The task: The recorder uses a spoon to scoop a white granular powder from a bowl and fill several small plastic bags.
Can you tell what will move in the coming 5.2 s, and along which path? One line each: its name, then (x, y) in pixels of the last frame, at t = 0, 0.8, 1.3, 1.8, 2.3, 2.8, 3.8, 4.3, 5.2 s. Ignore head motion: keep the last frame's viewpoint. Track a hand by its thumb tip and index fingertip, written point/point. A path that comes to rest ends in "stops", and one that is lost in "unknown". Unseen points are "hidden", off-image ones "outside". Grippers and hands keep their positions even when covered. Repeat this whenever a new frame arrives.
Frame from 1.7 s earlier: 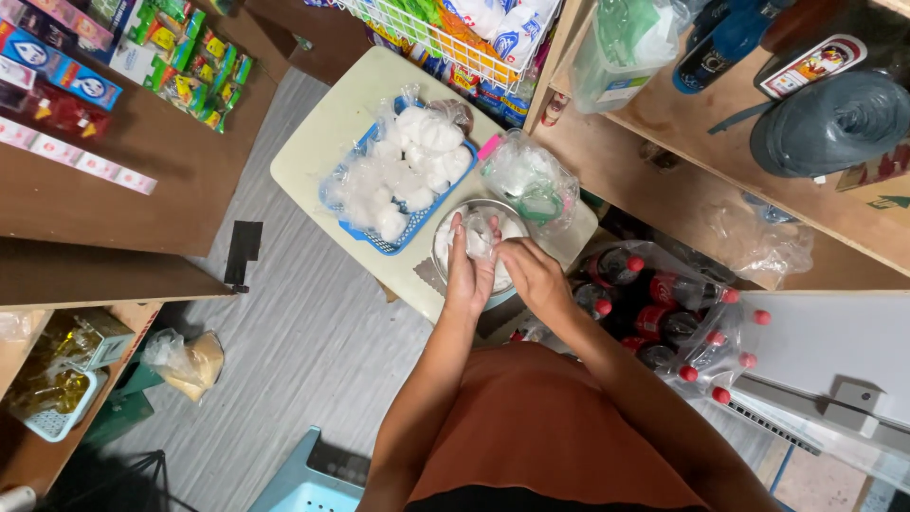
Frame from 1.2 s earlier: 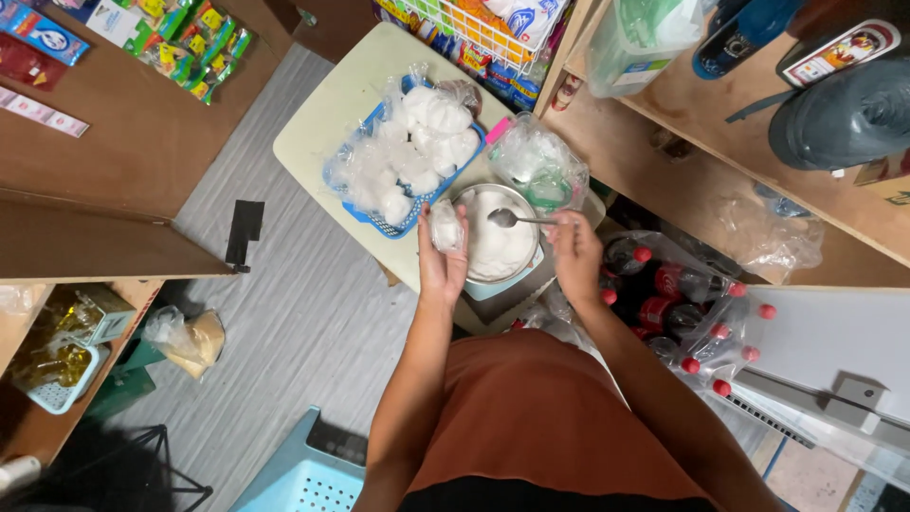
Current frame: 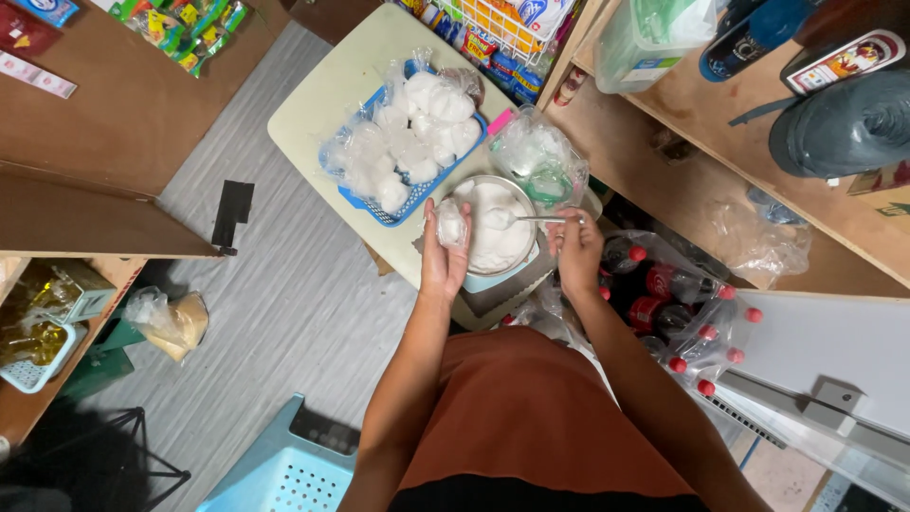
metal spoon: (523, 219) (511, 238) (509, 233) (511, 236) (514, 239) (514, 239) (514, 239) (514, 239) hidden
small plastic bag of white powder: (451, 223) (480, 222) (466, 224) (476, 231) (511, 203) (521, 200) (528, 214) (537, 219) (525, 228)
left hand: (429, 214)/(430, 196) (462, 209)/(463, 190) (443, 215)/(451, 197) (443, 223)/(470, 212) (497, 197)/(508, 183) (513, 174)/(528, 165) (512, 188)/(524, 174) (487, 174)/(489, 155) (503, 196)/(504, 197)
right hand: (570, 214)/(558, 214) (529, 249)/(527, 240) (526, 227)/(544, 206) (495, 223)/(492, 222) (541, 175)/(528, 166) (533, 201)/(518, 198) (532, 228)/(526, 201) (542, 232)/(536, 204) (534, 241)/(523, 215)

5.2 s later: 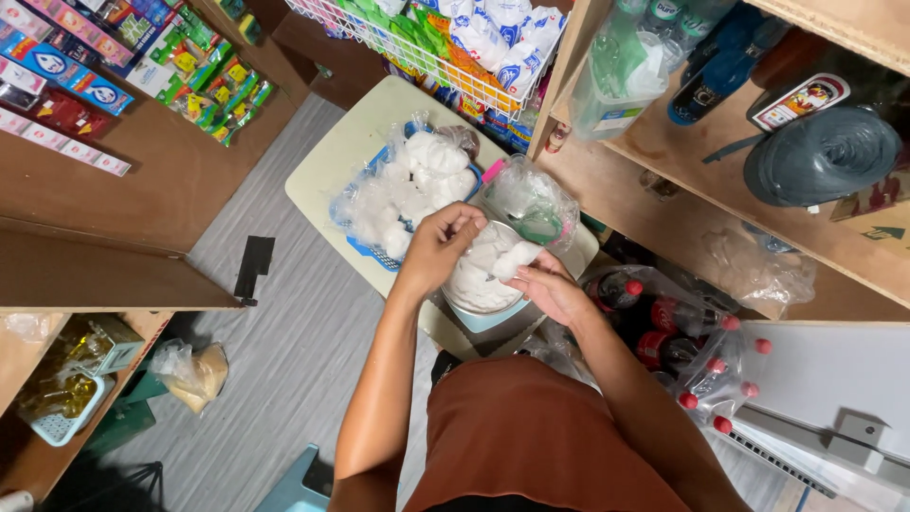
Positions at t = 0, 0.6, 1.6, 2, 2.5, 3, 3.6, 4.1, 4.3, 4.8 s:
small plastic bag of white powder: (509, 256) (489, 263) (485, 270) (482, 275) (485, 274) (471, 270) (460, 269) stops
left hand: (484, 225)/(485, 227) (489, 241)/(494, 240) (474, 260)/(477, 247) (466, 254)/(472, 249) (481, 275)/(481, 271) (455, 257)/(464, 265) (442, 258)/(454, 261) stops
right hand: (521, 268)/(511, 245) (500, 248)/(494, 246) (499, 251)/(494, 254) (491, 266)/(484, 266) (498, 257)/(493, 257) (533, 252)/(530, 249) (515, 252)/(523, 243) (510, 243)/(515, 235) (510, 243)/(509, 240) (546, 239)/(539, 237)

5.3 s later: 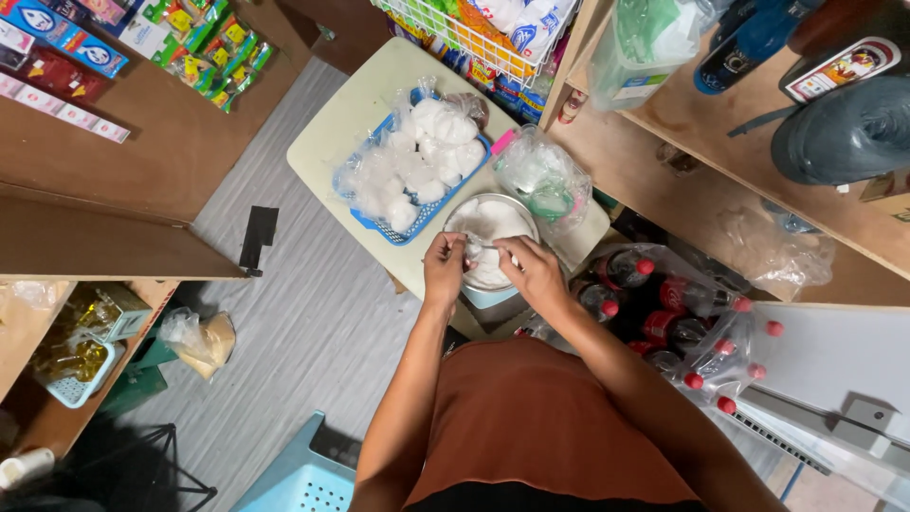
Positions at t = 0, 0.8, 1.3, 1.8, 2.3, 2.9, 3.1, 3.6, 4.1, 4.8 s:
metal spoon: (491, 246) (531, 228) (535, 234) (528, 241) (526, 248) (531, 254) (533, 254) (524, 254) (524, 254) hidden
small plastic bag of white powder: (472, 250) (427, 206) (410, 216) (408, 212) (406, 220) stops
small clear plastic bag: hidden hidden hidden hidden hidden hidden hidden (506, 197) (499, 226) (510, 232)
left hand: (460, 237)/(468, 240) (415, 195)/(420, 196) (378, 215)/(380, 215) (401, 215)/(402, 212) (404, 227)/(395, 228) (530, 184)/(536, 170) (528, 178)/(528, 165) (508, 195)/(497, 185) (477, 237)/(463, 217) (480, 240)/(486, 234)
right hand: (506, 251)/(502, 241) (578, 231)/(570, 228) (576, 236)/(568, 231) (563, 240)/(556, 236) (545, 250)/(541, 243) (553, 264)/(563, 250) (564, 262)/(570, 249) (560, 230)/(565, 214) (550, 225)/(541, 218) (552, 233)/(545, 210)

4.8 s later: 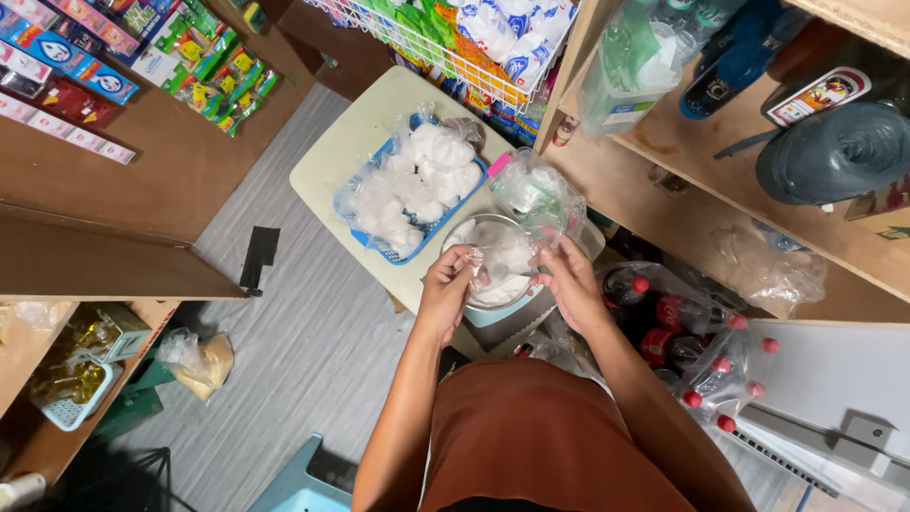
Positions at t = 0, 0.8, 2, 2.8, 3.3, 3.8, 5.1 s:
small clear plastic bag: (505, 253) (493, 256) (504, 271) (494, 268) (512, 269) (501, 271) (434, 268)
left hand: (476, 262)/(481, 255) (473, 261)/(468, 252) (499, 280)/(495, 262) (485, 270)/(477, 259) (507, 289)/(512, 279) (495, 277)/(486, 275) (441, 277)/(428, 259)
right hand: (545, 254)/(539, 232) (516, 273)/(521, 249) (511, 277)/(511, 259) (515, 276)/(507, 272) (529, 267)/(538, 269) (515, 276)/(521, 262) (514, 254)/(512, 248)

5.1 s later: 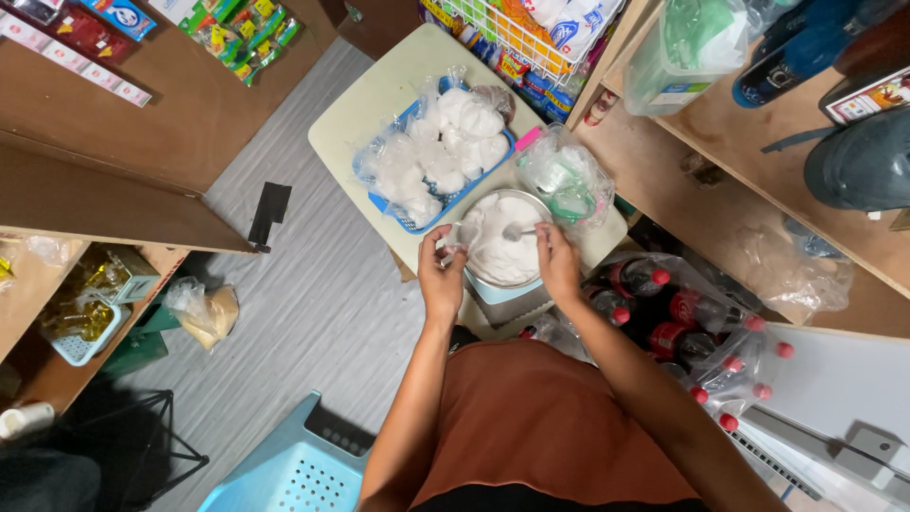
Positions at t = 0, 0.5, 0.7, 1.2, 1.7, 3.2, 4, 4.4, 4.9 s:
metal spoon: (525, 230) (538, 235) (552, 231) (528, 230) (557, 228) (546, 231) (550, 241) (518, 246) (545, 239)
small clear plastic bag: (458, 239) (466, 239) (468, 238) (491, 238) (482, 239) (479, 248) stops
left hand: (465, 249)/(452, 229) (469, 247)/(461, 230) (471, 246)/(462, 227) (498, 249)/(488, 226) (488, 250)/(476, 225) (481, 260)/(473, 233) (485, 263)/(478, 234) (495, 264)/(489, 233) (486, 262)/(481, 231)
right hand: (541, 231)/(539, 225) (555, 233)/(551, 231) (580, 229)/(573, 226) (548, 229)/(544, 224) (584, 231)/(582, 224) (570, 232)/(567, 228) (584, 238)/(577, 236) (536, 246)/(534, 237) (572, 238)/(568, 235)

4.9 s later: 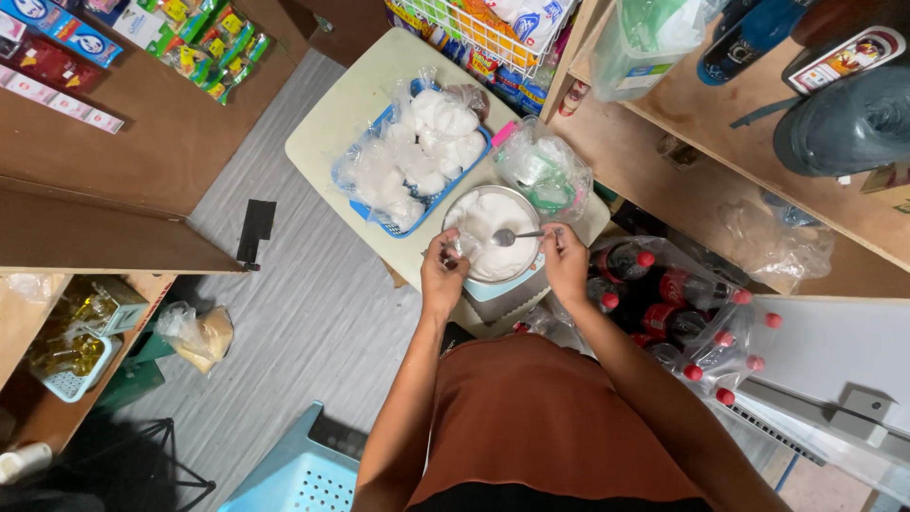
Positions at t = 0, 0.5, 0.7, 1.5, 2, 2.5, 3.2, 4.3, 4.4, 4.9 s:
metal spoon: (522, 235) (509, 250) (518, 245) (506, 233) (526, 232) (514, 211) (483, 224) (496, 228) (496, 229) (513, 219)
small clear plastic bag: (461, 247) (458, 245) (458, 243) (464, 237) (452, 230) (453, 237) (444, 254) (445, 254) (446, 254) (458, 244)
left hand: (466, 262)/(457, 233) (463, 262)/(456, 231) (462, 261)/(457, 231) (474, 252)/(467, 222) (459, 248)/(455, 213) (455, 254)/(451, 223) (445, 272)/(438, 240) (448, 273)/(443, 242) (450, 274)/(445, 241) (466, 261)/(459, 231)
right hand: (548, 231)/(544, 228) (525, 242)/(521, 242) (546, 241)/(539, 236) (536, 240)/(532, 233) (553, 226)/(549, 224) (531, 210)/(530, 203) (498, 236)/(489, 228) (513, 221)/(509, 219) (513, 220)/(508, 221) (549, 209)/(543, 208)

